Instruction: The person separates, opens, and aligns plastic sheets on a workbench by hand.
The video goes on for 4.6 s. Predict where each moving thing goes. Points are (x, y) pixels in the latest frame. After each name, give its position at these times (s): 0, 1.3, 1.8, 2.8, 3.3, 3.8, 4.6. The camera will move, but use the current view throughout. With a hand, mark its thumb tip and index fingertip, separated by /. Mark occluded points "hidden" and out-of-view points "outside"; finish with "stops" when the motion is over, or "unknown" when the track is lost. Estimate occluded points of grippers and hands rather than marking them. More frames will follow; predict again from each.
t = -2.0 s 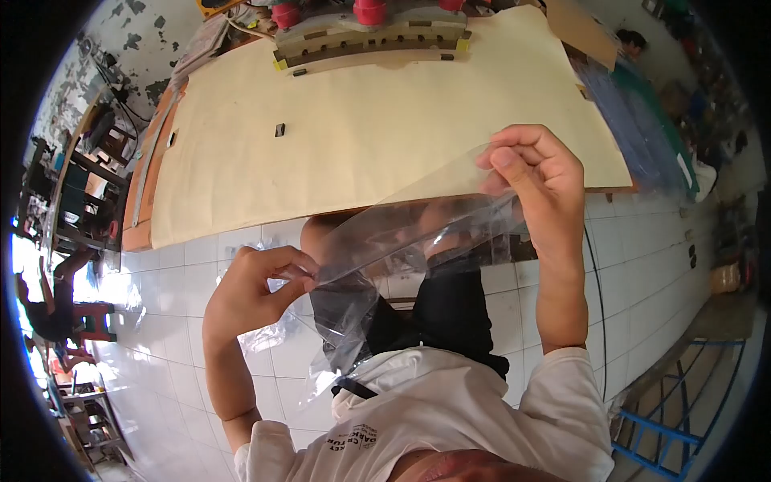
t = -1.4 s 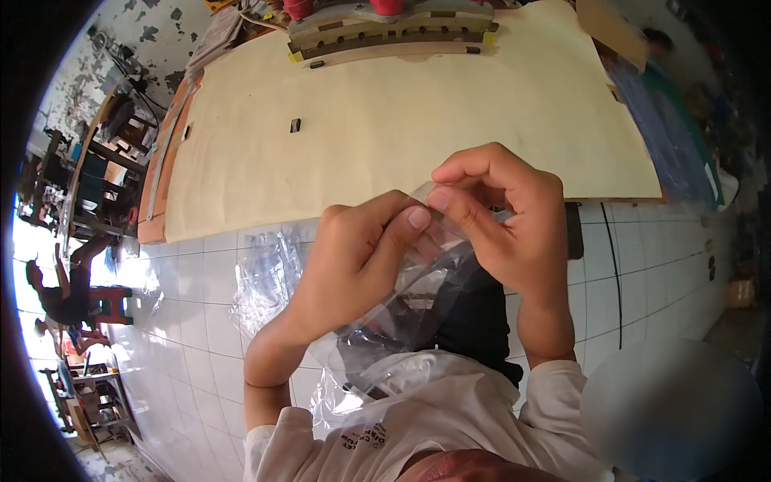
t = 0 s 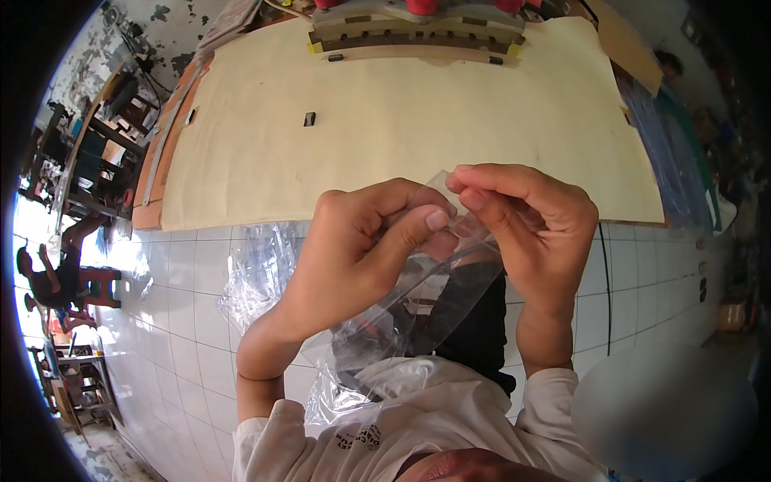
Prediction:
clear plastic sheet: (416, 289) (414, 310) (419, 309) (421, 313) (421, 312) (423, 311) (492, 302)
left hand: (435, 212)/(441, 216) (436, 218)/(447, 225) (434, 218)/(444, 222) (433, 221)/(447, 221) (435, 221)/(445, 220) (440, 219)/(449, 219) (375, 312)/(379, 286)
right hand: (471, 187)/(461, 170) (478, 197)/(464, 179) (481, 201)/(464, 180) (484, 203)/(468, 181) (483, 204)/(462, 174) (478, 201)/(470, 174) (718, 183)/(706, 163)

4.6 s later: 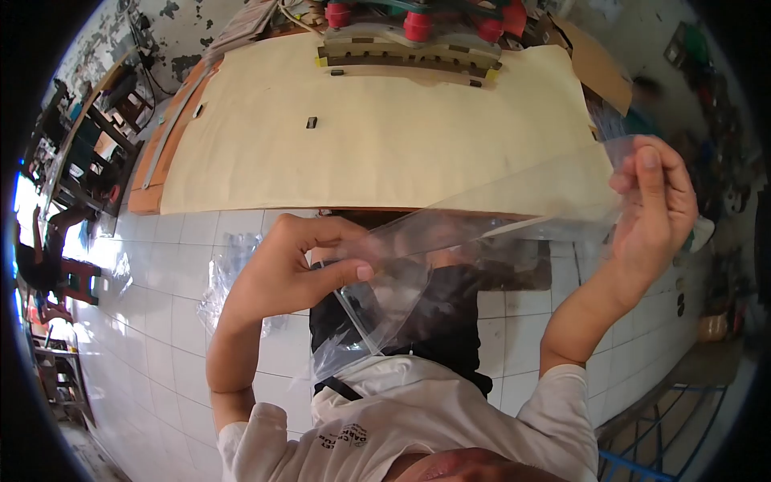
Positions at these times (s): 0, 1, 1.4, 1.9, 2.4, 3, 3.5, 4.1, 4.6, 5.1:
clear plastic sheet: (464, 247) (466, 256) (464, 258) (464, 252) (456, 254) (456, 260) (470, 260) (477, 255) (463, 258) (456, 257)
left hand: (365, 271)/(369, 250) (388, 252)/(392, 227) (385, 267)/(389, 252) (367, 218)/(366, 215) (385, 273)/(365, 254) (367, 281)/(369, 251) (416, 269)/(428, 217) (400, 239)/(407, 237) (377, 236)/(380, 234) (371, 234)/(375, 227)
right hand: (644, 148)/(634, 138) (675, 165)/(669, 152) (674, 166)/(667, 151) (660, 175)/(649, 166) (653, 181)/(643, 172) (654, 184)/(645, 175) (664, 168)/(651, 159) (674, 166)/(662, 157) (642, 177)/(631, 170) (632, 180)/(620, 174)

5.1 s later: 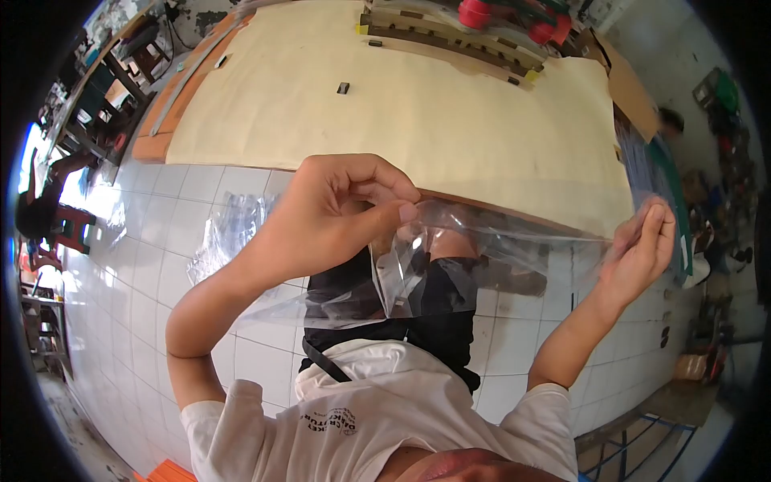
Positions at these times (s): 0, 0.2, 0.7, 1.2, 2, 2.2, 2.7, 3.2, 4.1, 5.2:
clear plastic sheet: (488, 249) (495, 249) (492, 242) (494, 232) (515, 223) (503, 224) (462, 245) (464, 244) (488, 234) (461, 325)
left hand: (408, 211)/(411, 205) (401, 234)/(421, 216) (397, 214)/(394, 216) (381, 198)/(374, 202) (370, 201)/(365, 204) (363, 195)/(360, 196) (345, 214)/(364, 204) (360, 212)/(368, 209) (338, 160)/(349, 148) (279, 141)/(300, 157)
right hand: (659, 207)/(649, 199) (669, 192)/(658, 184) (677, 185)/(668, 173) (660, 185)/(647, 180) (634, 183)/(629, 189) (645, 188)/(637, 192) (660, 193)/(649, 193) (662, 196)/(653, 193) (645, 209)/(635, 204) (645, 368)/(649, 354)

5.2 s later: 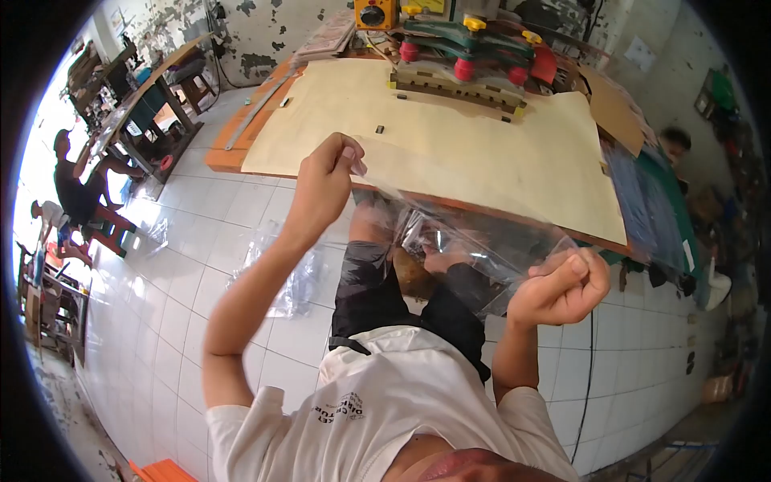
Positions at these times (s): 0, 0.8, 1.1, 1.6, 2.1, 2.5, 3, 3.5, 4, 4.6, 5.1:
clear plastic sheet: (440, 229) (444, 165) (444, 152) (452, 144) (448, 128) (447, 145) (456, 148) (454, 148) (449, 141) (431, 175) (435, 169)
left hand: (349, 146)/(358, 156) (361, 97)/(373, 115) (368, 88)/(378, 108) (387, 86)/(393, 103) (398, 92)/(401, 103) (398, 102)/(399, 106) (388, 131)/(390, 130) (388, 120)/(386, 119) (379, 71)/(378, 79) (396, 93)/(394, 94) (403, 101)/(390, 103)
right hand: (582, 262)/(583, 253) (586, 155)/(576, 156) (579, 148)/(571, 150) (577, 141)/(570, 145) unknown

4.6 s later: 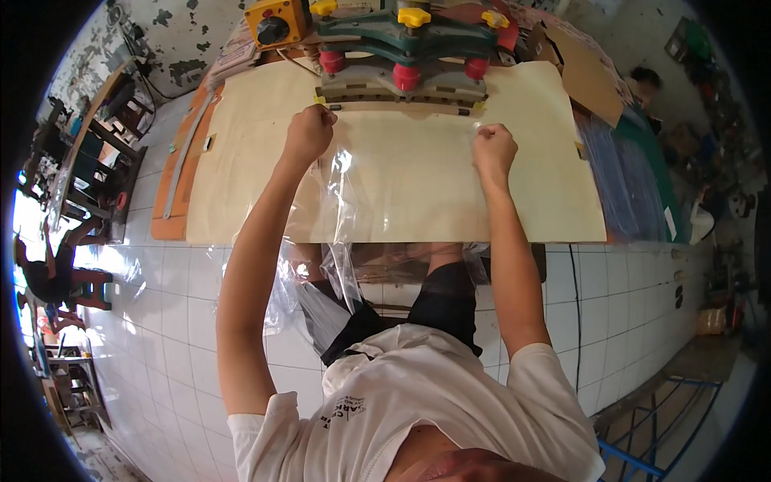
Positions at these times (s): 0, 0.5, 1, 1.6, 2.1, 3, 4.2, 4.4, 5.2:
clear plastic sheet: (385, 205) (388, 194) (387, 195) (387, 196) (385, 196) (383, 187) (386, 184) stops
left hand: (325, 113)/(324, 113) (337, 114)/(322, 119) (329, 120)/(323, 123) (325, 122)/(324, 125) (325, 122)/(326, 126) (322, 116)/(320, 124) (324, 114)/(324, 121) (325, 113)/(315, 109) (326, 113)/(306, 101)
right hand: (482, 133)/(480, 134) (474, 123)/(475, 124) (473, 126)/(474, 126) (473, 124)/(471, 123) (473, 125)/(469, 125) (472, 123)/(468, 118) (474, 123)/(484, 117) stops

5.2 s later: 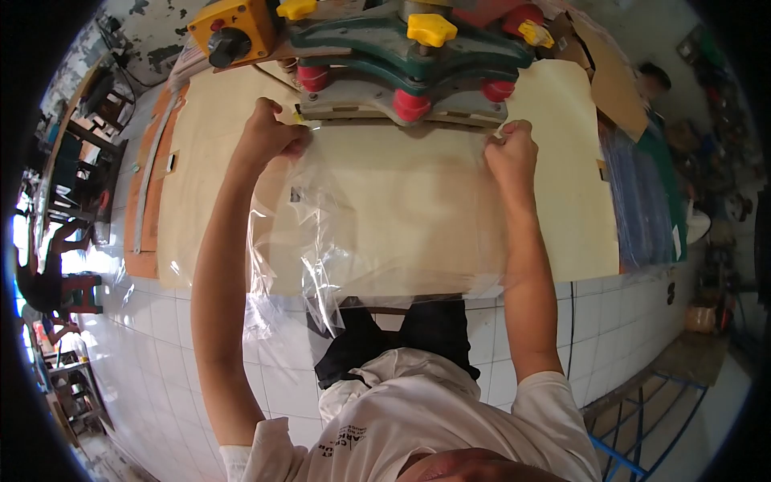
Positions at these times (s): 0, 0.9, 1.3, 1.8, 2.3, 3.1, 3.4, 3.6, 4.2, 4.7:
clear plastic sheet: (385, 219) (383, 226) (384, 225) (386, 236) (380, 301) (381, 346) (380, 318) (374, 304) (377, 249) (380, 231)
left hand: (304, 126)/(280, 110) (304, 135)/(288, 119) (306, 131)/(293, 126) (304, 136)/(293, 153) (281, 256)/(288, 244) (263, 300)/(258, 283) (261, 265)/(252, 252) (255, 238)/(255, 230) (289, 155)/(285, 155) (305, 134)/(292, 139)
right hand: (493, 138)/(507, 130) (491, 138)/(507, 131) (492, 138)/(506, 131) (495, 146)/(506, 138) (592, 185)/(592, 158) (625, 217)/(626, 178) (582, 192)/(574, 176) (549, 178)/(539, 174) (483, 160)/(480, 168) (479, 142)/(480, 145)

